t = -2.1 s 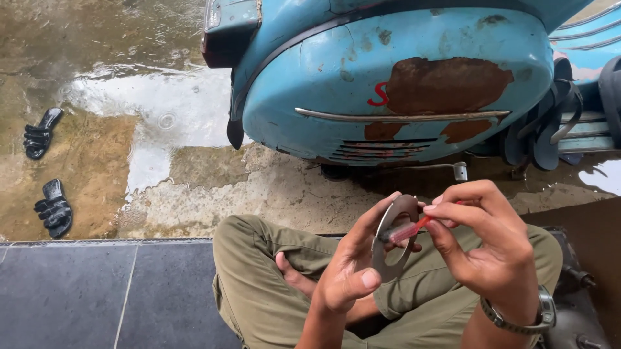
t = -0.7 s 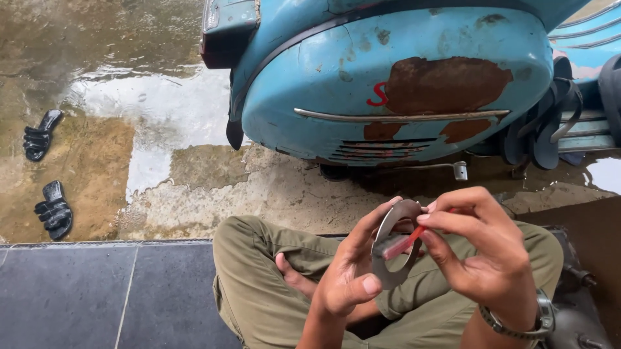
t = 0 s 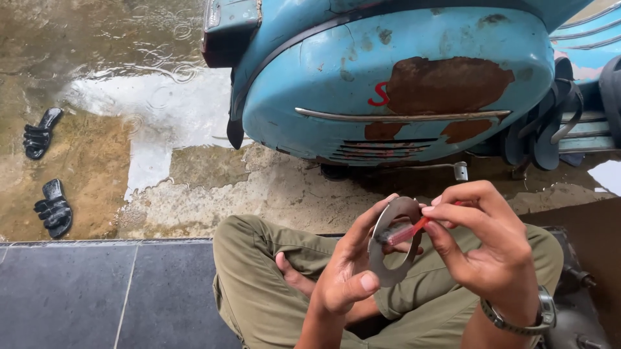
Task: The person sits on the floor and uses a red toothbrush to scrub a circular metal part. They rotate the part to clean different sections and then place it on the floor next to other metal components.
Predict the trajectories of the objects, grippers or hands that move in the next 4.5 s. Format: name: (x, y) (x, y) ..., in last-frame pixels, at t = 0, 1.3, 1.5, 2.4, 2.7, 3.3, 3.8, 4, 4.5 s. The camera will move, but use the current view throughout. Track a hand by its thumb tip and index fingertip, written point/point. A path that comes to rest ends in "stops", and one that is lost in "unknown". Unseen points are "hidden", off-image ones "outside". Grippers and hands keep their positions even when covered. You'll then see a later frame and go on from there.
red toothbrush: (415, 227) (416, 231) (415, 226) (412, 233) (413, 230) (415, 229) (424, 214) (415, 226) (419, 220)
left hand: (375, 282)/(392, 200) (380, 285)/(392, 202) (377, 284)/(389, 201) (380, 285)/(391, 200) (379, 284)/(391, 200) (386, 283)/(395, 201) (384, 287)/(392, 198) (386, 284)/(395, 199) (388, 284)/(392, 197)
right hand: (426, 229)/(427, 212) (423, 232)/(427, 216) (425, 227)/(427, 210) (421, 233)/(423, 216) (421, 231)/(424, 214) (418, 233)/(423, 215) (428, 219)/(433, 201) (419, 230)/(423, 212) (423, 223)/(425, 206)

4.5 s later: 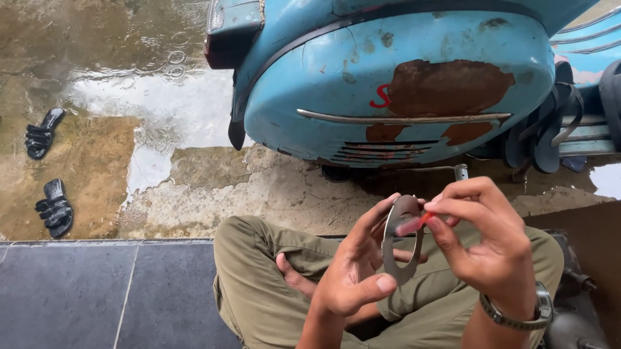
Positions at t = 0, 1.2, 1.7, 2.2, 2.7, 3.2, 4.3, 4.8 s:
red toothbrush: (422, 220) (418, 215) (418, 216) (414, 223) (419, 210) (416, 217) (417, 208) (420, 200)
left hand: (392, 284)/(396, 197) (383, 264)/(388, 192) (390, 271)/(392, 194) (387, 273)/(392, 194) (385, 273)/(388, 194) (384, 276)/(391, 193) (377, 278)/(392, 191) (381, 282)/(387, 192)
right hand: (426, 224)/(429, 206) (423, 220)/(424, 204) (421, 221)/(424, 205) (418, 227)/(420, 211) (422, 217)/(425, 201) (418, 222)/(421, 207) (420, 215)/(423, 200) (422, 208)/(426, 194)

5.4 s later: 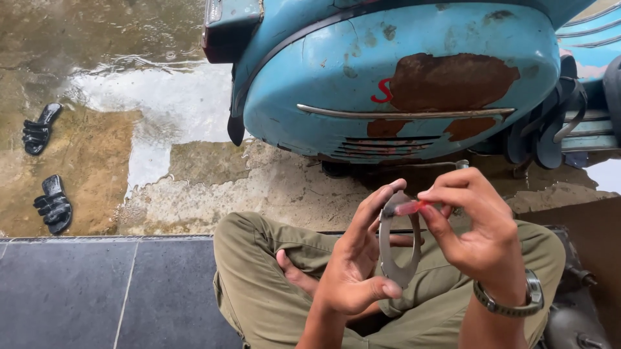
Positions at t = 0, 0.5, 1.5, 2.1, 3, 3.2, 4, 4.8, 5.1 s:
left hand: (401, 291)/(394, 188) (416, 294)/(397, 192) (420, 293)/(393, 189) (425, 296)/(398, 190) (426, 300)/(391, 198) (425, 294)/(390, 191) (430, 293)/(387, 192) (433, 295)/(393, 198) (431, 296)/(391, 203)

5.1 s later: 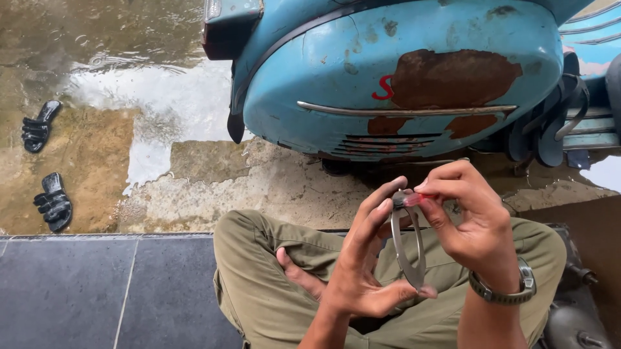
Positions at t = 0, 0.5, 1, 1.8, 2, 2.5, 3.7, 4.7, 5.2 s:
metal ring clutch plate: (408, 239) (404, 240) (399, 241) (391, 241) (385, 244) (386, 238) (370, 236) (367, 233) (364, 228)
red toothbrush: (419, 198) (420, 193) (422, 188) (418, 201) (423, 189) (414, 203) (417, 200) (414, 205) (406, 213)
left hand: (432, 295)/(391, 202) (429, 297)/(386, 198) (421, 304)/(379, 196) (408, 299)/(373, 188) (406, 310)/(360, 192) (404, 294)/(362, 187) (383, 292)/(345, 180) (380, 287)/(342, 178) (373, 282)/(338, 176)
right hand: (419, 207)/(420, 191) (418, 200)/(421, 187) (423, 194)/(426, 183) (418, 204)/(421, 190) (425, 194)/(428, 181) (417, 206)/(418, 191) (423, 202)/(423, 188) (420, 205)/(420, 192) (416, 211)/(413, 199)

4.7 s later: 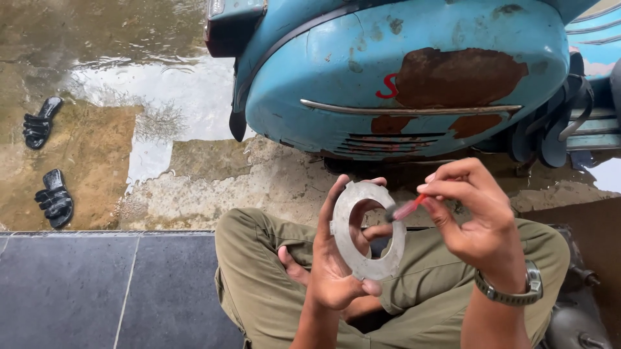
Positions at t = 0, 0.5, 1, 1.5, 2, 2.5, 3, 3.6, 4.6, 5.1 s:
metal ring clutch plate: (368, 232) (365, 227) (360, 225) (360, 222) (361, 223) (359, 222) (362, 221) (358, 213) stops
red toothbrush: (415, 204) (407, 211) (408, 208) (405, 209) (407, 205) (405, 205) (404, 210) (405, 202) (400, 200) (407, 191)
left hand: (381, 287)/(343, 176) (374, 282)/(339, 174) (375, 282)/(332, 174) (381, 281)/(327, 175) (386, 281)/(327, 181) (388, 274)/(320, 185) (395, 271)/(325, 186) (388, 260)/(320, 178) (382, 264)/(322, 167) (362, 268)/(321, 166)
right hand: (422, 203)/(422, 191) (418, 210)/(414, 197) (417, 208)/(414, 196) (417, 208)/(412, 197) (416, 207)/(414, 193) (415, 207)/(412, 195) (416, 212)/(411, 200) (417, 205)/(414, 193) (416, 201)/(412, 190) (417, 196)/(416, 184)

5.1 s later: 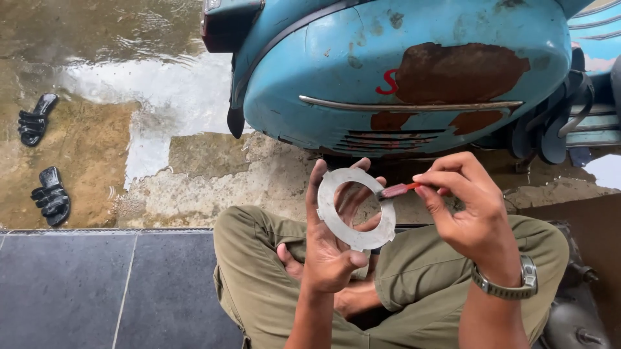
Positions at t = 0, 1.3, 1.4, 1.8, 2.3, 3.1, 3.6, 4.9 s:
red toothbrush: (408, 187) (407, 190) (400, 202) (401, 201) (409, 189) (405, 197) (408, 193) (402, 195)
left hand: (363, 266)/(321, 162) (380, 266)/(310, 176) (381, 264)/(314, 176) (384, 264)/(313, 178) (391, 272)/(316, 182) (392, 268)/(319, 184) (392, 267)/(315, 189) (367, 259)/(304, 172)
right hand: (418, 192)/(417, 181) (417, 194)/(416, 182) (411, 204)/(408, 190) (413, 204)/(409, 192) (418, 195)/(418, 181) (416, 200)/(414, 187) (417, 197)/(417, 183) (414, 199)/(411, 186)

